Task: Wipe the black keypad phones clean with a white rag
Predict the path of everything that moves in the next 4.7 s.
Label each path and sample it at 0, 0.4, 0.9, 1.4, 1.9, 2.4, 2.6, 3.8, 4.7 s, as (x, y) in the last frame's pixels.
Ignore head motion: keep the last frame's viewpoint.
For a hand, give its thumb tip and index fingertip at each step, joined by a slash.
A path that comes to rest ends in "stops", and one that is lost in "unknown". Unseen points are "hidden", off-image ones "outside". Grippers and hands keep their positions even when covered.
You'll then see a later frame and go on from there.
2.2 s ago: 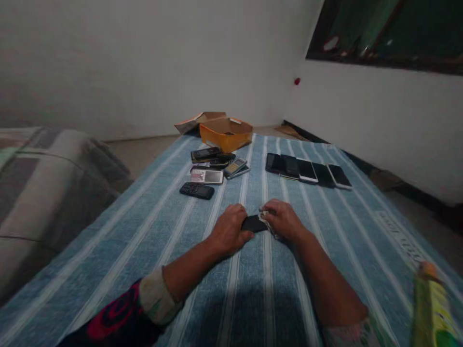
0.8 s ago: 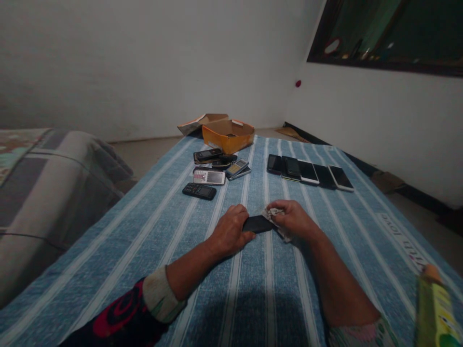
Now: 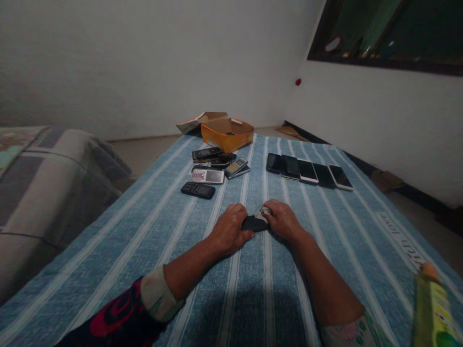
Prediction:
white rag: (263, 214) (264, 219) (271, 207) (270, 215) (260, 223) (258, 231) (256, 232) (258, 227) (256, 231)
left hand: (251, 234)/(249, 225) (252, 234)/(249, 225) (252, 234)/(249, 226) (257, 234)/(250, 220) (258, 232)/(262, 220) (252, 225)/(255, 231) (253, 225)/(255, 226) (261, 226)/(258, 227) (253, 225)/(252, 227)
right hand: (265, 213)/(262, 216) (266, 220)/(261, 223) (275, 205)/(268, 201) (269, 208)/(267, 204) (257, 218)/(258, 213) (255, 224)/(251, 219) (255, 225)/(251, 221) (254, 235)/(252, 228) (253, 237)/(248, 236)

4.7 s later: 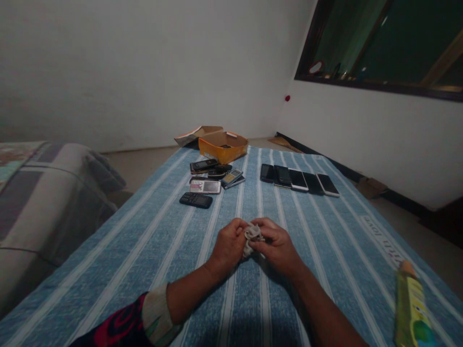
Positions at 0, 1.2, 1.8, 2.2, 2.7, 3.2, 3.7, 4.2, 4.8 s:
white rag: (252, 237) (256, 233) (258, 229) (263, 221) (258, 221) (258, 220) (262, 231) (256, 219) (249, 222)
left hand: (250, 232)/(249, 234) (250, 239)/(244, 232) stops
right hand: (251, 243)/(246, 242) (259, 233)/(254, 238) (262, 227)/(258, 230) (264, 220)/(261, 212) (262, 219)/(258, 222) (261, 219)/(257, 221) (265, 230)/(260, 230) (261, 218)/(258, 222) (258, 218)/(254, 222)

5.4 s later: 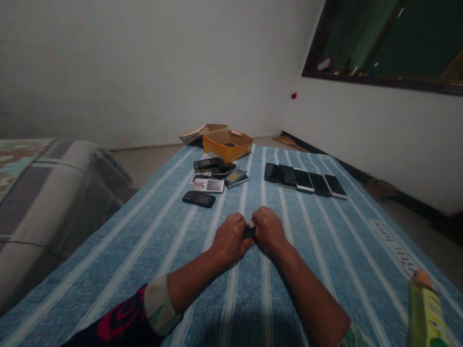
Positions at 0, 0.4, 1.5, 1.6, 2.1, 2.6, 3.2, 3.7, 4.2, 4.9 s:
black keypad phone: (249, 232) (248, 234) (250, 232) (250, 232) (249, 232) (251, 231) (257, 231) stops
white rag: (251, 223) (250, 228) (259, 232) (261, 228) (257, 230) (260, 225) (277, 216) stops
left hand: (251, 241)/(249, 234) (252, 239)/(248, 235) (252, 242)/(248, 234) (251, 242)/(248, 234) (251, 242)/(248, 235) (252, 242)/(249, 235) (254, 246)/(263, 224) (260, 238)/(267, 226) (258, 239)/(266, 226) (259, 237)/(260, 226)
right hand: (258, 219)/(256, 224) (255, 224)/(252, 228) (266, 229)/(264, 233) (269, 226)/(265, 230) (265, 228)/(261, 229) (267, 225)/(263, 227) (281, 214)/(278, 217) stops

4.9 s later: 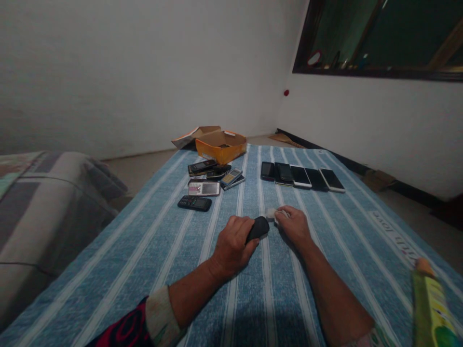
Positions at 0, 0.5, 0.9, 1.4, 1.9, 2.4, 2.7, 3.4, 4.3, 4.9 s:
white rag: (273, 214) (267, 216) (266, 221) stops
right hand: (277, 212)/(274, 214) (263, 219)/(260, 210) (262, 224)/(259, 223) (263, 225)/(260, 222) (264, 224)/(261, 224) (264, 224)/(262, 223) (261, 223)/(261, 222) (266, 226)/(261, 224) (267, 224)/(263, 227) (263, 230)/(261, 228)

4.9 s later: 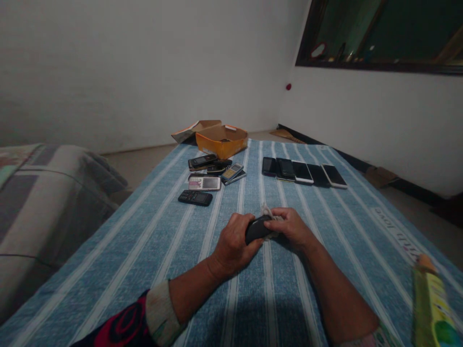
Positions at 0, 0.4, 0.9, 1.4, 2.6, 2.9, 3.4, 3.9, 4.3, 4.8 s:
black keypad phone: (255, 228) (255, 228) (254, 227) (252, 226) (249, 226) (247, 227) (249, 226) (247, 226) (244, 224) (250, 211)
white rag: (269, 216) (271, 217) (273, 221) (275, 214) (260, 222) (256, 224) (258, 227) (256, 225) (248, 224) (259, 202)
left hand: (258, 237)/(257, 223) (257, 237)/(256, 223) (256, 235)/(254, 220) (255, 235)/(253, 220) (249, 234)/(246, 221) (249, 234)/(247, 223) (248, 236)/(248, 226) (245, 234)/(248, 226) (243, 232)/(247, 219) (250, 220)/(248, 200)
right hand: (264, 225)/(262, 223) (267, 229)/(262, 222) (271, 213)/(268, 221) (275, 207)/(276, 205) (263, 221)/(256, 220) (263, 229)/(256, 230) (264, 231)/(256, 230) (260, 232)/(253, 227) (254, 228)/(247, 228) (266, 201)/(258, 196)

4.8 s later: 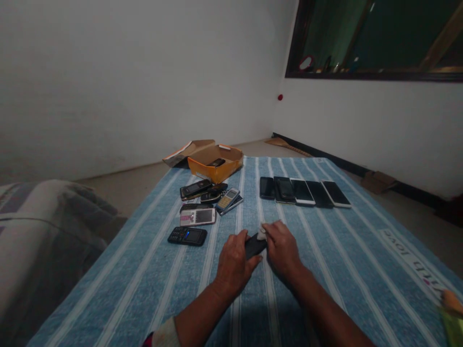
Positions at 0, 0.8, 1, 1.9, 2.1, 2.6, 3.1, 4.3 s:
black keypad phone: (252, 246) (244, 253) stops
white rag: (262, 234) (256, 237) (257, 236) (251, 239) (261, 236) (259, 238) (263, 237) (253, 243)
left hand: (254, 257)/(250, 234) (248, 259)/(243, 255) (248, 261)/(243, 254) (247, 258)/(244, 256) stops
right hand: (269, 234)/(260, 227) (254, 250)/(249, 248) (260, 247)/(253, 246) (255, 250)/(248, 251) (264, 244)/(255, 243) (262, 248)/(253, 245) (271, 237)/(261, 228) (261, 250)/(252, 248)

